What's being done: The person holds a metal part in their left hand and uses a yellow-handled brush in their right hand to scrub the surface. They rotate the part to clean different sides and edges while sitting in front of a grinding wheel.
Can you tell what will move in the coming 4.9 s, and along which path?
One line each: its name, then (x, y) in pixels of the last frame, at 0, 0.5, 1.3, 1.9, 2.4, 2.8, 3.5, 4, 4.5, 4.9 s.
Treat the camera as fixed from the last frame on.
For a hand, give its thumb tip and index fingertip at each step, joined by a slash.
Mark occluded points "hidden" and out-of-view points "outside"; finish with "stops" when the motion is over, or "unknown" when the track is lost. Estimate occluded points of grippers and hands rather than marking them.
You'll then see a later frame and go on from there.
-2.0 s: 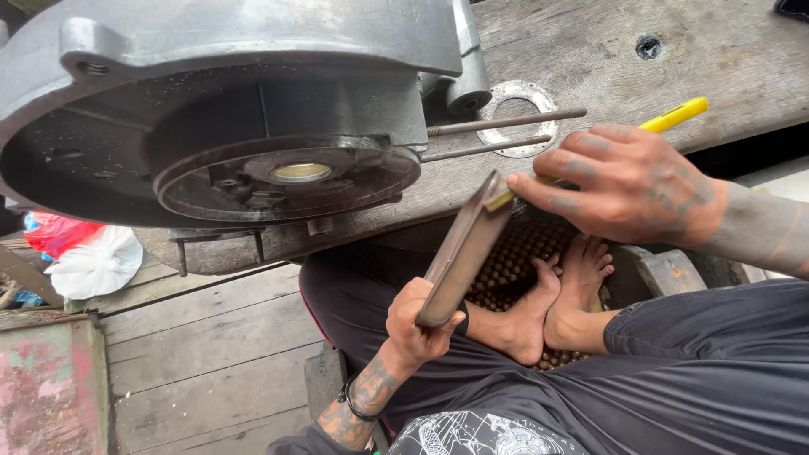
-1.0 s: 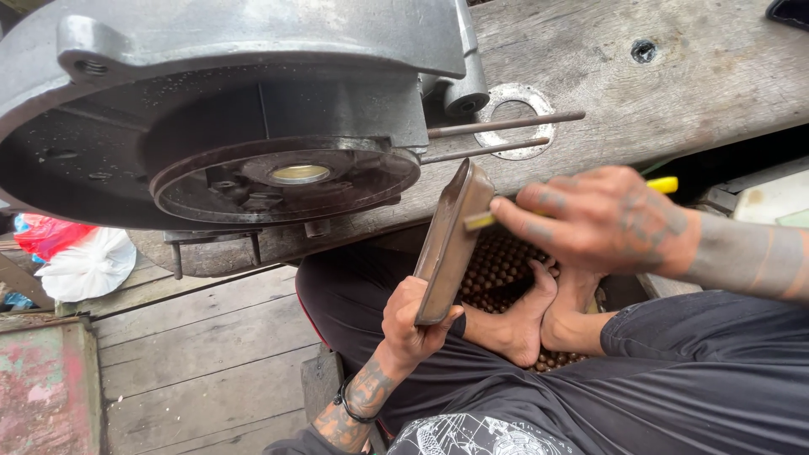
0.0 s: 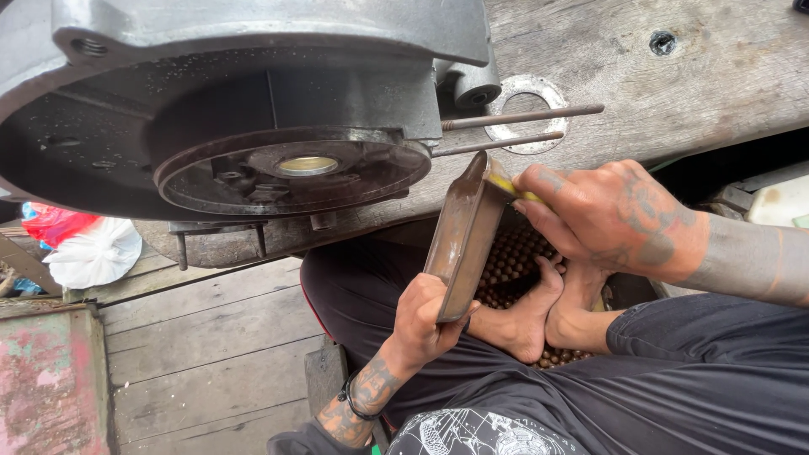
yellow-handled wire brush: (575, 212) (570, 240) (584, 160) (601, 135) (601, 150) (592, 162) (567, 181) (539, 226) (602, 143) (593, 127)
left hand: (472, 301)/(465, 300) (477, 305)/(461, 303) (475, 302)/(460, 301) (456, 314)/(443, 316) (445, 317)/(427, 323) (447, 316)/(426, 322) (443, 317)/(422, 320) (444, 319)/(424, 321) (438, 316)/(418, 316) (436, 316)/(416, 317)
right hand: (531, 202)/(540, 192) (526, 235)/(519, 218) (542, 204)/(504, 199) (561, 186)/(521, 176) (559, 205)/(520, 197) (555, 213)/(516, 203) (534, 233)/(492, 219) (504, 265)/(469, 259) (565, 183)/(526, 178) (572, 167)/(530, 167)

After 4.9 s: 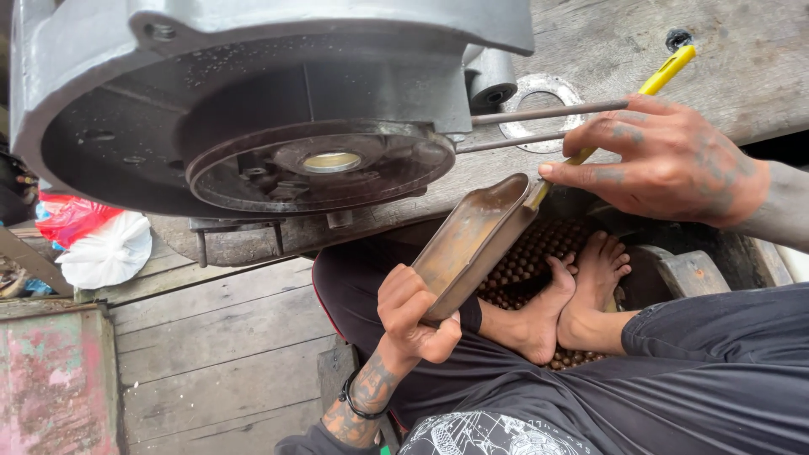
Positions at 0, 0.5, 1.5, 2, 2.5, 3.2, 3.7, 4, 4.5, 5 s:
yellow-handled wire brush: (611, 129) (578, 185) (595, 177) (611, 144) (565, 218) (631, 167) (618, 178) (575, 235) (632, 155) (618, 174)
left hand: (450, 317)/(430, 319) (454, 319)/(436, 321) (447, 322)/(428, 318) (443, 316)/(424, 311) (464, 312)/(452, 315) (452, 310)/(435, 303) (452, 302)/(443, 287) (453, 300)/(444, 283) (450, 305)/(433, 298) (438, 302)/(423, 294)
right hand: (588, 169)/(546, 169) (549, 236)/(511, 225) (543, 222)/(516, 214) (565, 193)/(530, 185) (527, 263)/(488, 251) (584, 192)/(550, 178) (564, 199)/(541, 184) (544, 262)/(502, 237) (578, 193)/(550, 174) (581, 197)/(546, 177)

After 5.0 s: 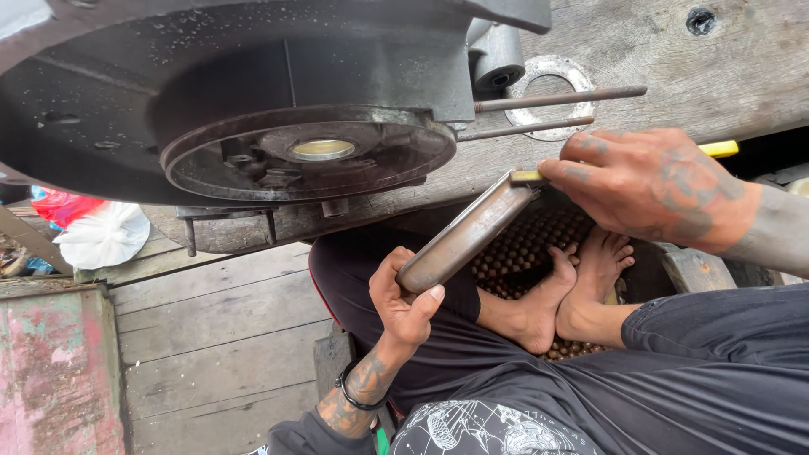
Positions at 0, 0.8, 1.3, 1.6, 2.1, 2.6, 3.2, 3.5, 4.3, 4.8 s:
yellow-handled wire brush: (623, 163) (621, 159) (620, 157) (638, 162) (630, 220) (631, 226) (634, 223) (630, 186) (619, 177) (617, 180)
left hand: (433, 293)/(418, 284) (442, 296)/(427, 285) (445, 295)/(427, 285) (439, 293)/(424, 282) (441, 295)/(426, 284) (442, 297)/(427, 287) (444, 298)/(429, 287) (438, 293)/(426, 279) (415, 286)/(409, 253) (401, 283)/(400, 255)
right hand: (583, 187)/(548, 166) (570, 188)/(538, 168) (572, 184)/(542, 169) (577, 176)/(572, 166) (575, 204)/(575, 197) (575, 207)/(576, 201) (577, 209)/(574, 199) (579, 190)/(570, 175) (559, 187)/(549, 174) (563, 194)/(550, 179)

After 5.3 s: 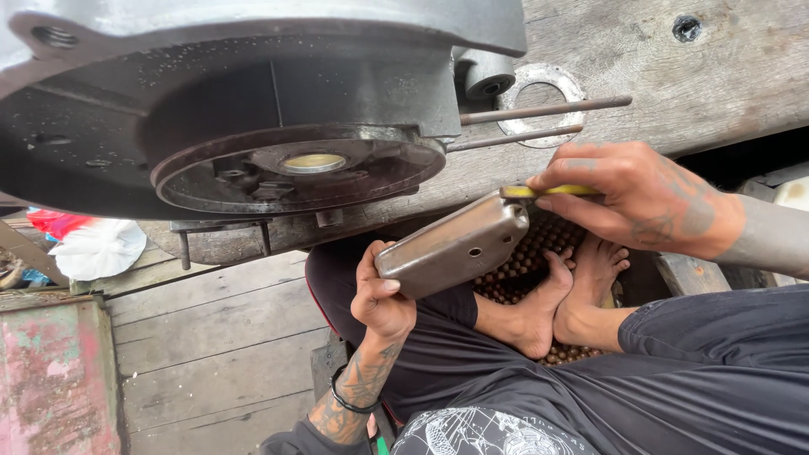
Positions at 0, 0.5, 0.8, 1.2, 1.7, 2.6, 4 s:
shallow metal cover: (453, 244) (438, 238) (449, 242) (464, 253) (476, 276) (468, 248) (496, 255)
yellow-handled wire brush: (604, 191) (603, 217) (609, 215) (615, 198) (572, 221) (646, 180) (624, 231)
left hand: (387, 288)/(387, 265) (370, 279)/(375, 241) (378, 283)/(382, 249) (406, 299)/(406, 260) (452, 319)/(440, 306) (396, 292)/(396, 272) (510, 327)/(481, 252)
right hand: (552, 205)/(538, 192) (552, 225)/(547, 212) (557, 222)/(544, 201) (559, 223)/(540, 209) (535, 258)/(507, 245) (603, 192)/(597, 179) (571, 251)/(565, 247)

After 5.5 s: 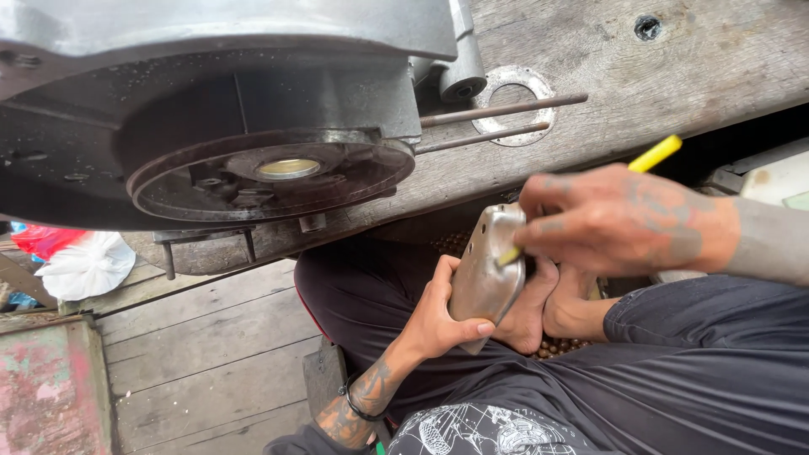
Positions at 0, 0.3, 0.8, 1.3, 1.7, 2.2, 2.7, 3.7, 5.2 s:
shallow metal cover: (488, 272) (487, 269) (490, 270) (486, 271) (490, 281) (493, 297) (490, 306) stops
yellow-handled wire brush: (589, 202) (612, 176) (614, 194) (601, 204) (587, 225) (572, 216) (556, 236) (567, 248) (585, 193)
left hand: (490, 330)/(470, 278) (489, 327)/(469, 274) (494, 330)/(469, 278) (490, 330)/(466, 277) (494, 340)/(471, 279) (491, 346)/(487, 255) (504, 350)/(482, 242) (506, 356)/(484, 243) (503, 366)/(494, 249)
right hand: (552, 249)/(520, 241) (562, 216)/(536, 208) (558, 245)/(545, 234) (560, 255)/(532, 240) (544, 274)/(524, 261) (526, 245)/(516, 237) (513, 264)/(502, 258) (524, 291)/(526, 280) (548, 246)/(537, 241)

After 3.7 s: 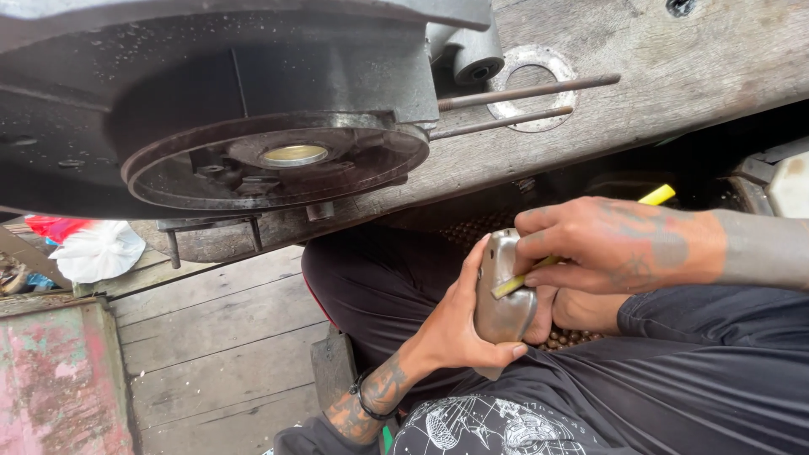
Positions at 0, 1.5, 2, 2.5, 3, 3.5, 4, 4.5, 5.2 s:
shallow metal cover: (504, 297) (505, 303) (500, 286) (503, 288) (508, 296) (503, 302) (499, 295) (494, 285) (498, 278)
yellow-handled wire brush: (584, 241) (608, 184) (611, 239) (601, 229) (622, 243) (614, 222) (597, 211) (591, 251) (588, 215)
left hand: (515, 350)/(496, 233) (512, 360)/(507, 240) (516, 336)/(485, 225) (521, 331)/(485, 221) (524, 342)/(491, 226) (517, 358)/(491, 235) (512, 345)/(483, 235) (515, 346)/(479, 227) (514, 338)/(480, 228)
right hand: (537, 284)/(539, 273) (565, 239)/(553, 233) (550, 275)/(541, 265) (540, 262)/(533, 252) (559, 287)/(552, 275) (546, 272)/(540, 255) (541, 251)/(536, 231) (532, 284)/(526, 275) (538, 251)/(515, 241)

